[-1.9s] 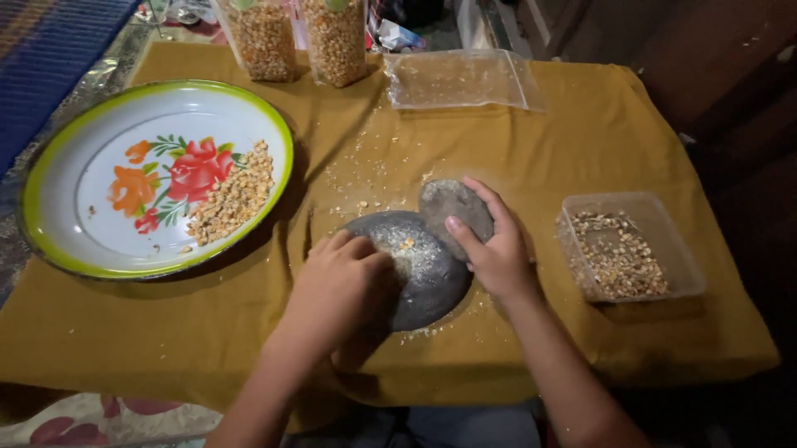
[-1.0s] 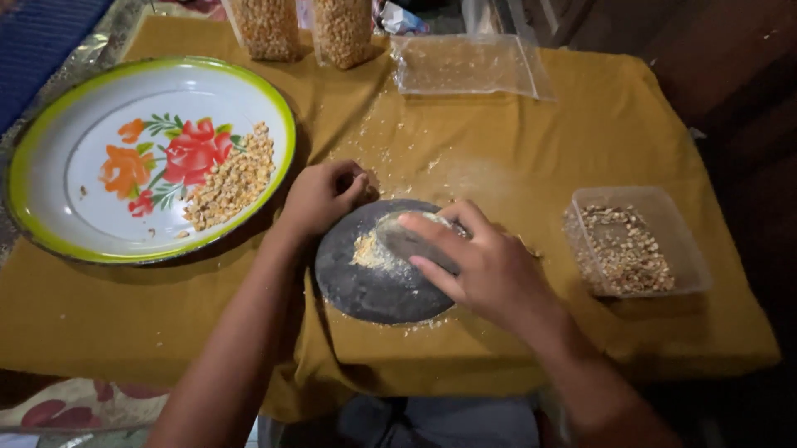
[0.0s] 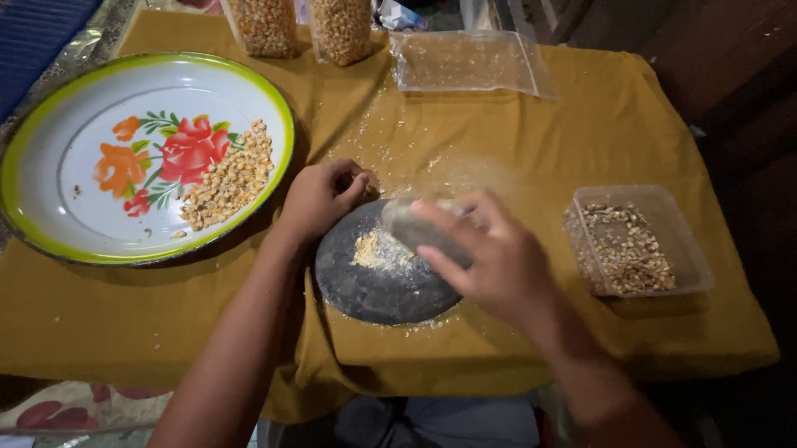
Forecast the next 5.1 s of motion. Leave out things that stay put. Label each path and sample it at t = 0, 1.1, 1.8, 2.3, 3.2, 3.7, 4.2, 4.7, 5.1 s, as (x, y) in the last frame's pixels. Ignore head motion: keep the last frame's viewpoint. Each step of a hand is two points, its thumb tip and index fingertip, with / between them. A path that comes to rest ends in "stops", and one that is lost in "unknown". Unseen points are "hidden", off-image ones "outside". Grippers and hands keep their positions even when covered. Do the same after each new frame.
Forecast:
small gray oval stone: (428, 230) (434, 225) (488, 172) (488, 185) stops
left hand: (368, 178)/(368, 184) (367, 178)/(366, 184) (369, 179)/(366, 177) (371, 197)/(375, 193) (417, 257)/(411, 254) (409, 260)/(398, 260) (402, 262)/(394, 259) (401, 262)/(395, 257) (375, 249)/(370, 244)
right hand: (429, 251)/(418, 203) (436, 243)/(430, 195) (482, 174)/(493, 136) (491, 174)/(503, 159) (415, 234)/(417, 231) (415, 234)/(420, 236) (425, 231)/(427, 230) (413, 232)/(427, 236) (408, 231)/(418, 232)

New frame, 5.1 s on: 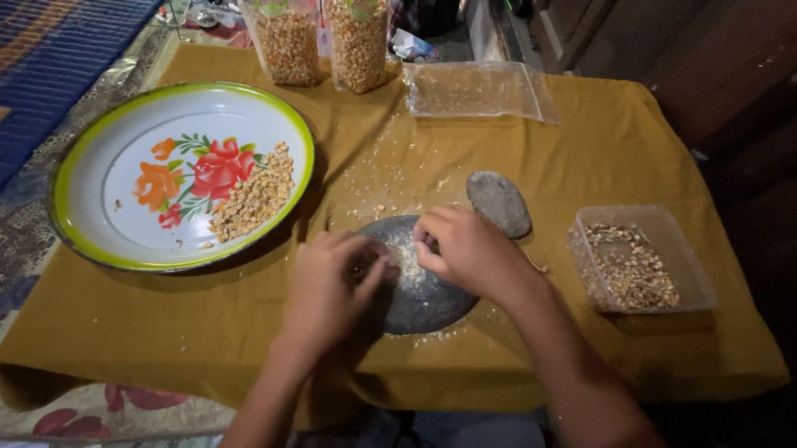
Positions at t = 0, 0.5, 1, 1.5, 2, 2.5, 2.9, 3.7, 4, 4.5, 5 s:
left hand: (387, 262)/(382, 257) (233, 231)/(225, 236) (223, 243)/(211, 250) (295, 225)/(303, 199) (385, 194)/(393, 186) (384, 193)/(389, 187) (385, 195)/(388, 191) (397, 194)/(392, 192) (520, 215)/(512, 199) (624, 256)/(612, 258) (633, 257)/(624, 251)
right hand: (419, 246)/(428, 247) (286, 239)/(288, 246) (260, 226)/(248, 239) (335, 210)/(329, 205) (486, 184)/(493, 169) (484, 185)/(488, 165) (486, 184)/(488, 165) (491, 180)/(497, 156) (597, 193)/(599, 179) (625, 269)/(624, 255) (620, 276)/(621, 269)

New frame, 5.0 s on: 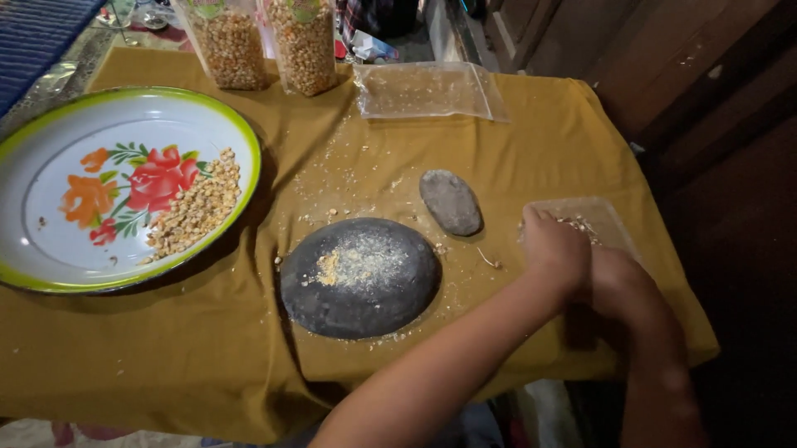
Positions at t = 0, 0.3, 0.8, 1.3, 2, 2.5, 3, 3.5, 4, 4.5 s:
small gray oval stone: (450, 203) (450, 203) (450, 203) (450, 203) (450, 203) (449, 203) (438, 202) (392, 226) (389, 228) (394, 220)
left hand: (577, 247)/(570, 241) (577, 266)/(571, 259) (563, 265)/(569, 251) (379, 256)/(374, 245) (332, 220)/(347, 215) (332, 201)/(334, 204) stops
right hand: (569, 265)/(570, 259) (577, 275)/(580, 271) (580, 270)/(582, 266) (541, 249)/(545, 242) (417, 227)/(414, 229) (437, 217)/(457, 187) (425, 218)/(443, 174) (390, 243)/(381, 196) (387, 245)/(378, 198) (386, 236)/(380, 189)

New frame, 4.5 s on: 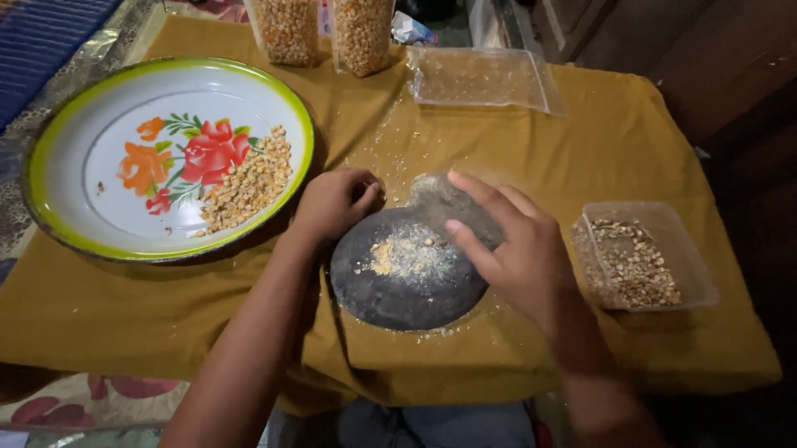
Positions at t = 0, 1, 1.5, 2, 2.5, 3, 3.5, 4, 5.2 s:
small gray oval stone: (456, 210) (447, 220) (449, 232) (451, 229) (470, 219) (475, 214) (483, 188) stops
left hand: (381, 188)/(379, 187) (380, 188)/(378, 188) (381, 187)/(379, 188) (379, 187)/(378, 188) (381, 188)/(379, 188) (380, 187)/(380, 187) (381, 187)/(380, 187) (389, 213)/(398, 206) (436, 260)/(428, 258)
right hand: (447, 227)/(446, 177) (447, 236)/(444, 194) (448, 246)/(445, 207) (448, 239)/(450, 197) (467, 223)/(475, 180) (481, 207)/(479, 187) (488, 184)/(495, 163) stops

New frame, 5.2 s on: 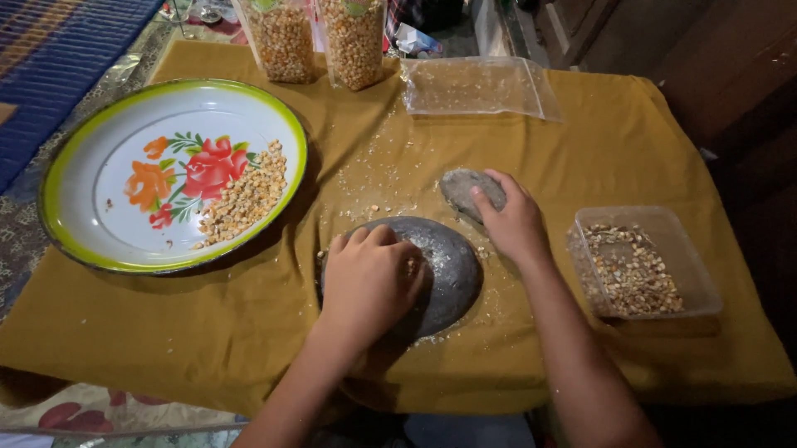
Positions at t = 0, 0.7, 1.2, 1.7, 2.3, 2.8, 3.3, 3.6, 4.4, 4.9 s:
left hand: (423, 268)/(415, 266) (417, 280)/(411, 278) (410, 275)/(405, 262) (275, 182)/(277, 170) (251, 159)/(247, 147) (377, 200)/(376, 194) (378, 199)/(376, 192) (383, 198)/(379, 192) (636, 295)/(627, 272) (629, 308)/(609, 282)
right hand: (474, 195)/(486, 174) (473, 195)/(485, 173) (474, 194)/(486, 173) (473, 192)/(486, 173) (470, 195)/(485, 174) (458, 211)/(491, 173) (480, 199)/(489, 171) (499, 208)/(506, 178) (639, 293)/(643, 304) (620, 304)/(624, 310)

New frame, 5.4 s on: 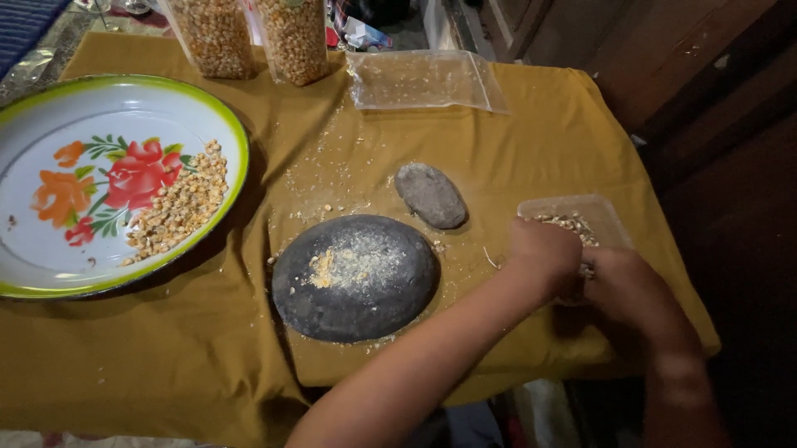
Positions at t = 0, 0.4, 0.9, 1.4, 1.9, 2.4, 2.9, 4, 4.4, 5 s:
left hand: (570, 277)/(559, 269) (574, 282)/(561, 268) (577, 276)/(563, 263) (567, 272)/(559, 270) (572, 272)/(564, 265) (397, 267)/(393, 244) (364, 261)/(361, 261) (322, 198)/(323, 196) stops
right hand: (567, 285)/(572, 282) (563, 296)/(567, 296) (580, 291)/(589, 292) (578, 301)/(561, 306) (584, 265)/(583, 273) (457, 258)/(453, 256) (389, 247)/(386, 244) (413, 216)/(435, 168) (416, 216)/(438, 168) (418, 227)/(431, 170)

